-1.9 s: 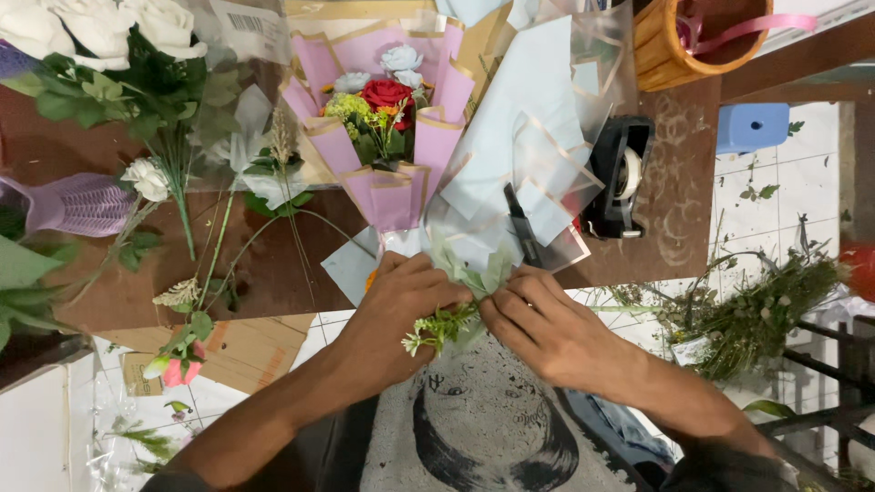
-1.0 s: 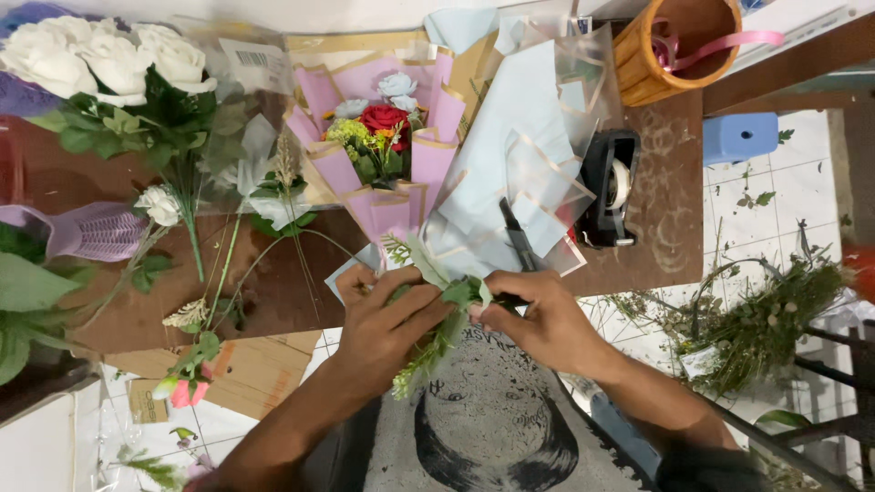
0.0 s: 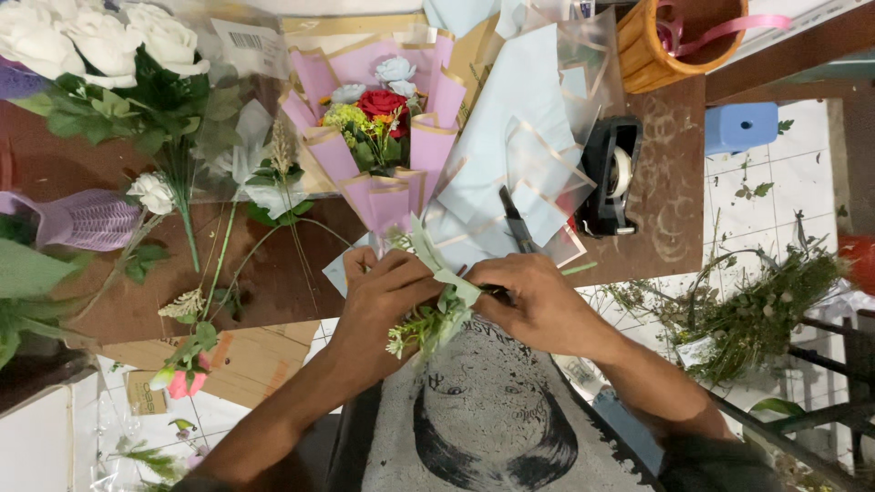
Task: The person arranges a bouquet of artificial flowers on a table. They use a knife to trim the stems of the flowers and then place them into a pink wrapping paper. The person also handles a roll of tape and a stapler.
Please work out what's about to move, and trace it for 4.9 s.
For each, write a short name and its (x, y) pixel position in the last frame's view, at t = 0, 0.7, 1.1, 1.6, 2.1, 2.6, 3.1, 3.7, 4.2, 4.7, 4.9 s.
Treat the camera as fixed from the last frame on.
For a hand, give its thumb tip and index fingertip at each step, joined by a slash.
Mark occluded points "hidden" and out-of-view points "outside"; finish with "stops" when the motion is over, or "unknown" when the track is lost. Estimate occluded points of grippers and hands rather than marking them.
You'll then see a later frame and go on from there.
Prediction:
green leafy sprig with small white buds: (440, 298) (428, 288) (432, 279) (442, 311) (445, 308) (438, 268) (447, 287) (433, 234) (458, 261) (450, 263) (468, 287)
left hand: (425, 322)/(450, 296) (428, 290)/(433, 273) (434, 279)/(432, 268) (446, 292)/(448, 293) (448, 303)/(452, 296) (437, 292)/(434, 285) (450, 295)/(450, 276) (434, 247)/(435, 252) (455, 263)/(457, 256) (458, 270)/(441, 279) (468, 294)/(465, 286)
right hand: (469, 303)/(471, 307) (452, 288)/(448, 295) (455, 276)/(450, 278) (464, 308)/(471, 313) (471, 301)/(451, 297) (472, 282)/(470, 285) (469, 290)/(464, 289) (462, 249)/(456, 248) (470, 261)/(470, 256) (461, 269)/(458, 276) (470, 284)/(475, 285)

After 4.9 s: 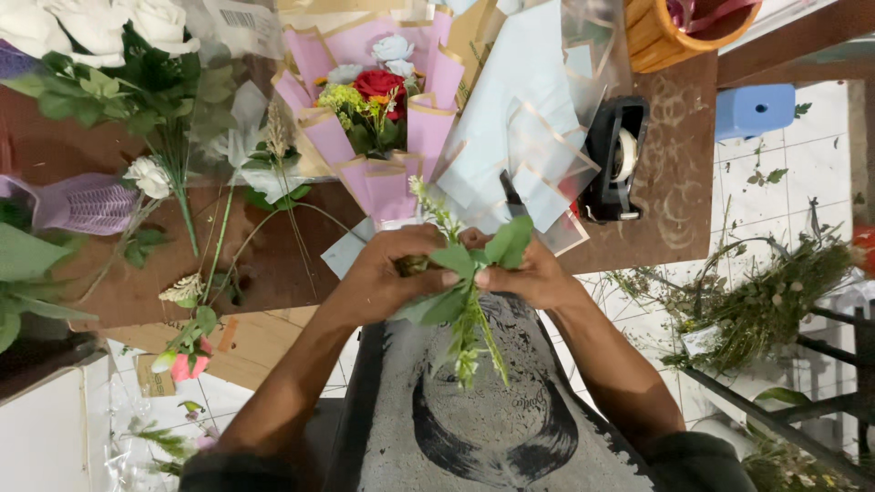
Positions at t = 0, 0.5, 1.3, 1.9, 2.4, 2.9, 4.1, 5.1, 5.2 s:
green leafy sprig with small white buds: (462, 273) (435, 220) (451, 252) (414, 255) (441, 231) (492, 184) (516, 150) stops
bouquet in pink wrapping paper: (372, 120) (372, 120) (372, 120) (372, 120) (372, 120) (372, 120) (350, 115) (378, 117) (384, 123)
orange and yellow flower sprig: (350, 263) (350, 263) (350, 263) (350, 263) (350, 263) (350, 263) (336, 82) (387, 75) (387, 75)
left hand: (462, 279)/(459, 272) (437, 240)/(435, 248) (437, 257)/(443, 257) (415, 268)/(409, 273) (439, 243)/(438, 248) (355, 208)/(360, 201) (403, 189)/(392, 160) (399, 231)/(375, 220) (404, 237)/(383, 226)
right hand: (465, 270)/(470, 271) (451, 236)/(447, 236) (460, 264)/(467, 267) (444, 260)/(439, 263) (456, 258)/(467, 252) (511, 208)/(520, 214) (401, 132)/(407, 133) (419, 142)/(424, 139) (420, 143)/(425, 141)

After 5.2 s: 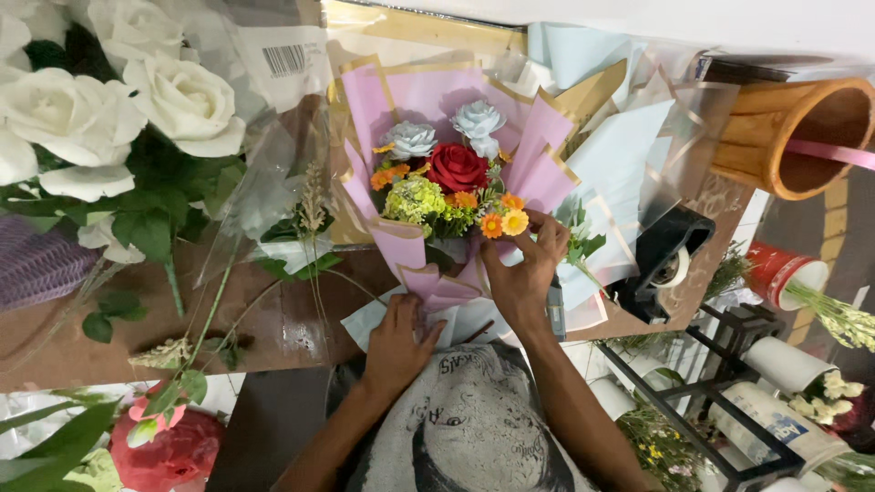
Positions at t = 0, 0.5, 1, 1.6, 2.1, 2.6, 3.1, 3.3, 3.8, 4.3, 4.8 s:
orange and yellow flower sprig: (506, 219) (510, 205) (505, 209) (494, 213) (504, 205) (508, 195) (508, 208) (505, 204) (507, 204) (506, 201) (490, 208)
right hand: (487, 235)/(495, 237) (486, 232)/(495, 239) (480, 237)/(488, 240) (474, 241)/(486, 243) (486, 228)/(498, 230) (473, 217)/(491, 217) (479, 225)/(492, 228) (476, 224)/(489, 228) (478, 225)/(491, 230) (479, 222)/(491, 232) (469, 233)/(478, 234)

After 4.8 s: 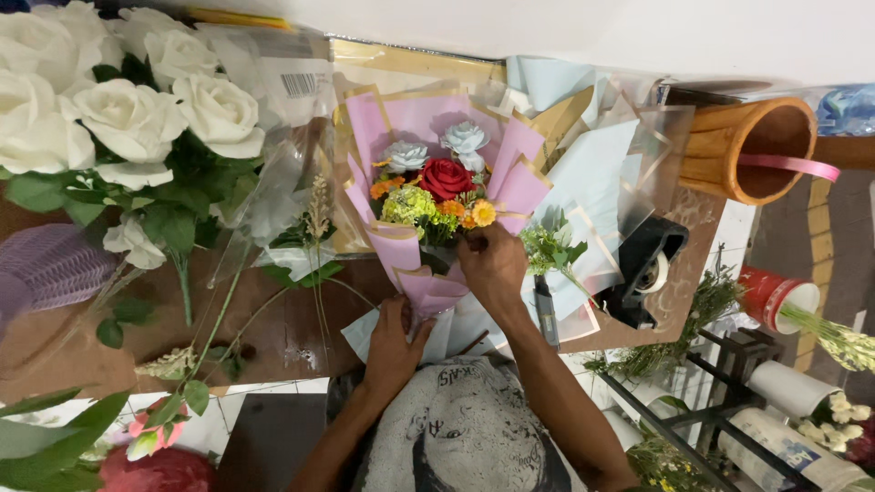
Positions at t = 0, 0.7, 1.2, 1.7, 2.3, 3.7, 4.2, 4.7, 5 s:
green leafy sprig with small white buds: (550, 249) (550, 249) (550, 249) (550, 249) (550, 249) (496, 344) (502, 348) (495, 339) (505, 336)
bouquet in pink wrapping paper: (436, 209) (442, 207) (434, 214) (432, 214) (434, 238) (443, 237) stops
left hand: (430, 317)/(409, 299) (437, 316)/(399, 284) (439, 317)/(395, 282) (438, 317)/(396, 284) (404, 302)/(385, 282) (523, 319)/(523, 309) (528, 329)/(523, 318) (528, 316)/(536, 306) (529, 326)/(526, 316)
right hand: (461, 241)/(469, 242) (521, 260)/(525, 252) (515, 252)/(510, 245) (476, 295)/(485, 268) (474, 289)/(481, 264) (567, 337)/(563, 324) (532, 324)/(528, 316) (532, 313)/(533, 305) (532, 307)/(533, 302)

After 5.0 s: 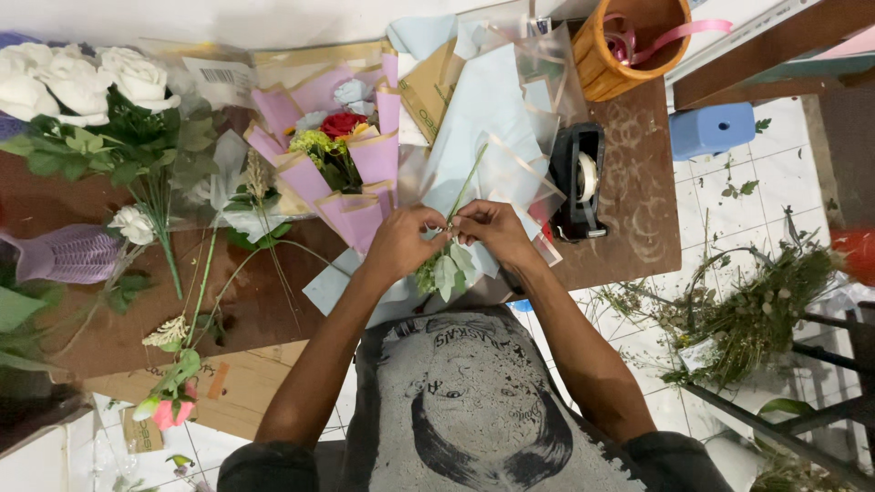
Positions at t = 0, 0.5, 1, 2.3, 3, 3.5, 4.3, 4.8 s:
green leafy sprig with small white buds: (446, 265) (448, 272) (441, 272) (441, 272) (440, 276) (432, 276) (432, 289) (437, 293)
left hand: (448, 235)/(446, 229) (443, 242)/(443, 236) (443, 237)/(439, 227) (431, 229)/(430, 223) (428, 233)/(429, 233) (425, 230)/(422, 226) (422, 246)/(421, 242) (423, 248)/(428, 240)
right hand: (452, 221)/(454, 219) (453, 231)/(447, 228) (441, 233)/(444, 230) (436, 234)/(432, 229) (437, 257)/(425, 255) (444, 255)/(434, 256) (428, 262)/(423, 259) (442, 264)/(434, 267)

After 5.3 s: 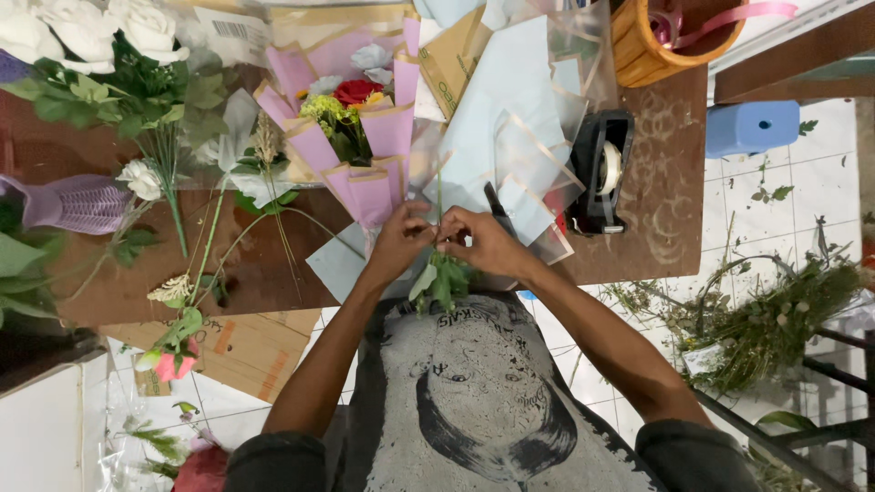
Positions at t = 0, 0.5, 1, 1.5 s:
green leafy sprig with small white buds: (442, 272) (446, 269) (449, 189) (439, 223)
left hand: (434, 230)/(429, 209) (430, 237)/(407, 214) (417, 209)/(382, 203) (415, 205)/(390, 194)
right hand: (437, 249)/(440, 234) (440, 247)/(440, 240) (433, 214)/(433, 208) (441, 212)/(446, 209)

